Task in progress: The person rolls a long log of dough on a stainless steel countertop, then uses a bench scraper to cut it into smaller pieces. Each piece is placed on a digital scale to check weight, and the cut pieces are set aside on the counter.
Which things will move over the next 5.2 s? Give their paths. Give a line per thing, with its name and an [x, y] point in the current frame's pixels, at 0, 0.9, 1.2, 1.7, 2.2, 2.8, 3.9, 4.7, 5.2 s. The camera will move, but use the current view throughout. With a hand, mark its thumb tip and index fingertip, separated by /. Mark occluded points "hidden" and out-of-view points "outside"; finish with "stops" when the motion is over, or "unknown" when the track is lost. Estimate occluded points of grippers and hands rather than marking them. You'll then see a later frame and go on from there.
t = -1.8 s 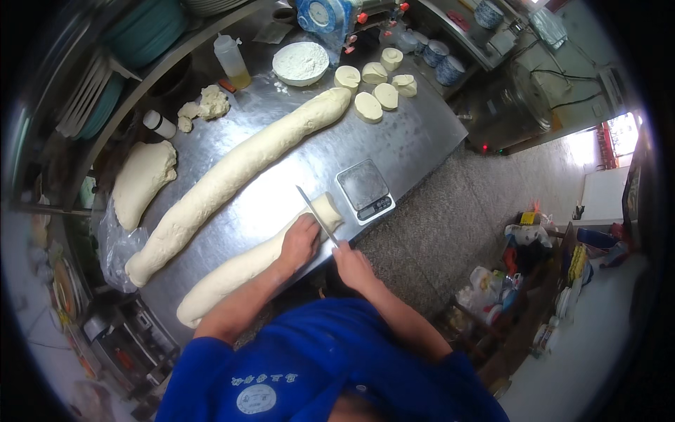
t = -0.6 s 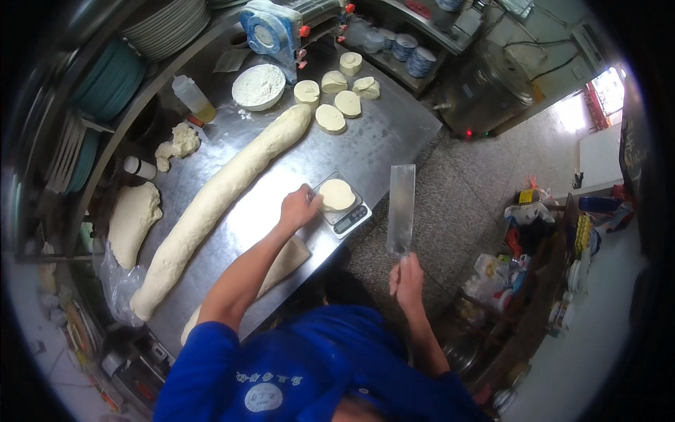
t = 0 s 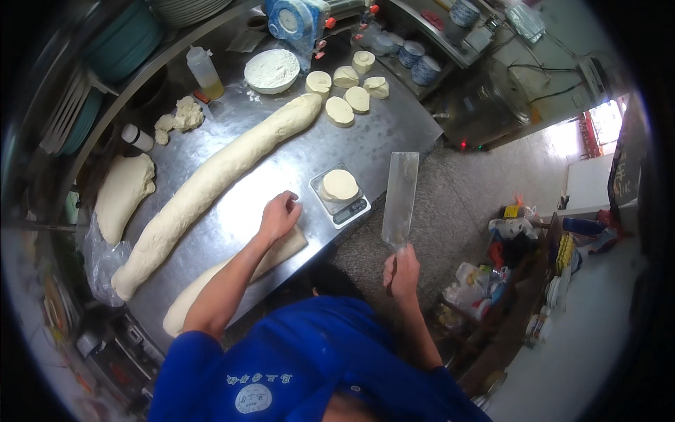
steel cleaver: [400, 203] [397, 203] [420, 213] [380, 215] [297, 259] [284, 243] [400, 225] [298, 252] [278, 235]
shorter dough log: [232, 277] [232, 277] [232, 277] [232, 277] [221, 279] [217, 281] [257, 267] [216, 283] [216, 283]
round dough piece: [339, 185] [346, 182] [390, 118] [398, 113] stops
round dough piece: hidden hidden hidden hidden [291, 232] [291, 232] [311, 218] [340, 182] [340, 182]
left hand: [298, 206]/[295, 200] [345, 194]/[348, 168] [393, 128]/[382, 112] [337, 172]/[331, 159] [279, 258]/[283, 247] [280, 256]/[283, 246] [308, 233]/[311, 203] [269, 250]/[270, 241] [274, 255]/[275, 243]
right hand: [403, 248]/[392, 252] [403, 248]/[397, 255] [421, 254]/[412, 259] [386, 261]/[380, 264] [318, 294]/[319, 286] [304, 280]/[311, 274] [397, 266]/[389, 271] [324, 275]/[325, 268] [300, 255]/[306, 251]

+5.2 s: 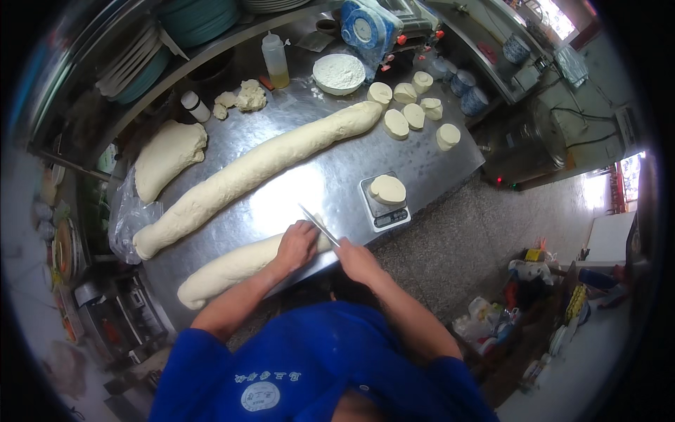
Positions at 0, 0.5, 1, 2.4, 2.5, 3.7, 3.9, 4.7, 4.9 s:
steel cleaver: [321, 227] [357, 234] [432, 241] [418, 231] [420, 230] [362, 235] [324, 261] [310, 239] [313, 239]
thin dough slice: [325, 234] [330, 217] [388, 187] hidden hidden hidden hidden hidden hidden
left hand: [313, 246]/[316, 235] [320, 219]/[320, 210] [383, 189]/[381, 183] [347, 205]/[349, 187] [360, 204]/[363, 181] [336, 188]/[333, 178] [296, 243]/[298, 232] [301, 256]/[306, 246] [301, 257]/[308, 244]
right hand: [339, 250]/[344, 248] [376, 275]/[372, 272] [423, 285]/[415, 287] [415, 275]/[407, 282] [417, 275]/[408, 281] [373, 282]/[369, 276] [339, 294]/[340, 286] [319, 275]/[326, 271] [319, 261]/[324, 256]

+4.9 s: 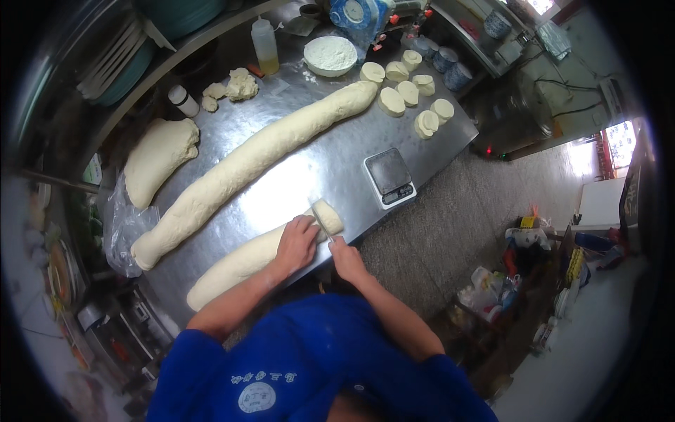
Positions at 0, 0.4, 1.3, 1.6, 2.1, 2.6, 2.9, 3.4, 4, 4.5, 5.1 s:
steel cleaver: [322, 223] [405, 195] [444, 170] [430, 171] [416, 187] [421, 201] [405, 194] [338, 215] [350, 225] [418, 210] [436, 207]
shorter dough log: [248, 260] [255, 251] [255, 251] [255, 251] [252, 251] [253, 255] [264, 250] [259, 252] [260, 249] [278, 244] [278, 244]
round dough piece: [328, 217] [344, 205] [412, 153] [377, 167] stops
thin dough slice: hidden hidden hidden hidden hidden hidden hidden hidden [334, 209] [361, 178] [368, 164]
left hand: [313, 242]/[320, 228] [340, 225]/[358, 205] [406, 165]/[412, 140] [395, 168]/[407, 137] [323, 237]/[310, 194] [318, 239]/[311, 206] [333, 224]/[327, 192] [326, 229]/[331, 212] [325, 221]/[327, 206] [357, 179]/[354, 176] [355, 161]/[361, 155]
right hand: [332, 244]/[334, 239] [408, 241]/[398, 244] [450, 204]/[448, 204] [436, 204]/[435, 206] [418, 224]/[413, 229] [421, 246]/[412, 249] [410, 241]/[402, 240] [367, 246]/[370, 238] [373, 248]/[371, 243] [424, 257]/[420, 249] [437, 256]/[430, 252]

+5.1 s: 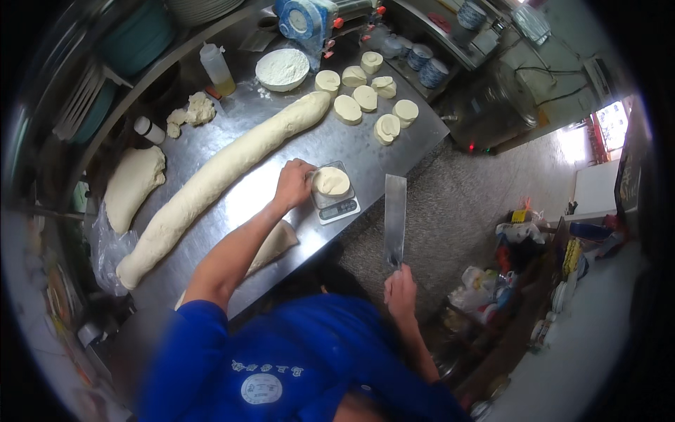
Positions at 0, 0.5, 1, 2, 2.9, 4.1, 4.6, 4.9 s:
steel cleaver: [394, 220] [395, 213] [413, 211] [288, 267] [277, 241] [387, 200] [387, 206] [401, 218]
shorter dough log: [251, 258] [251, 258] [251, 258] [221, 271] [218, 273] [224, 262] [219, 267] [210, 278]
round dough piece: [331, 181] [331, 181] [341, 173] [367, 144] stops
left hand: [309, 177]/[315, 170] [317, 181]/[319, 164] [338, 183]/[340, 157] [264, 258]/[267, 245] [269, 261]/[274, 242] [319, 213]/[306, 171] [276, 249]/[274, 230] [258, 256]/[249, 237]
right hand: [397, 272]/[390, 267] [399, 266]/[394, 258] [416, 261]/[408, 260] [307, 299]/[309, 290] [287, 260]/[292, 256] [396, 243]/[392, 242] [390, 252]/[383, 251] [398, 267]/[390, 263]

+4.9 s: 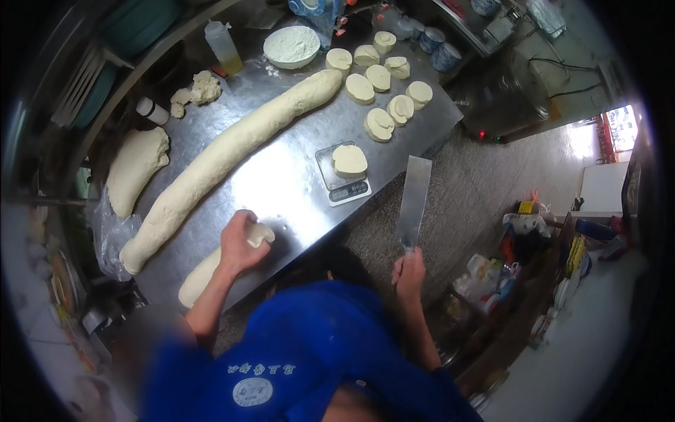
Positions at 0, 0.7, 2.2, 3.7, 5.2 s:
steel cleaver: [413, 203] [355, 186] [428, 178] [405, 159] [314, 215]
shorter dough log: [215, 265] [256, 227] stops
round dough piece: [349, 160] [349, 160] [356, 160] [347, 113] [347, 113]
small dough scrap: hidden [336, 158] [285, 176] stops
left hand: [266, 239]/[255, 220] [336, 165]/[331, 159] [355, 180]/[354, 141] [281, 169]/[279, 170] [270, 202]/[265, 190]
right hand: [409, 253]/[401, 249] [370, 225]/[366, 235] [430, 223]/[419, 232] [410, 202]/[400, 211] [338, 253]/[337, 247]

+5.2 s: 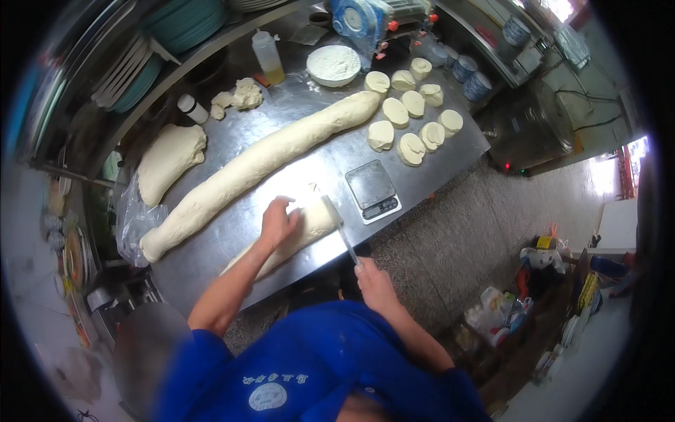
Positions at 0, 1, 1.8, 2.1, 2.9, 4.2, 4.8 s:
steel cleaver: [341, 229] [316, 216] [397, 219] [417, 227] [426, 208] [405, 210] [399, 214]
shorter dough log: [283, 243] [246, 253] [311, 232] stops
round dough piece: hidden [325, 212] [342, 203] [346, 179] [375, 187] stops
small dough scrap: [313, 188] [313, 188] [313, 188] [313, 188] [313, 188] [369, 178] [371, 178]
left hand: [299, 212]/[295, 201] [312, 238]/[318, 230] [340, 218]/[341, 189] [355, 187]/[337, 171] [313, 189]/[308, 183] [365, 181]/[364, 172] [369, 179]/[366, 173]
right hand: [360, 267]/[359, 262] [332, 252]/[340, 251] [398, 271]/[393, 270] [414, 275]/[406, 277] [430, 249]/[423, 259] [411, 256]/[402, 261] [407, 257]/[398, 264]

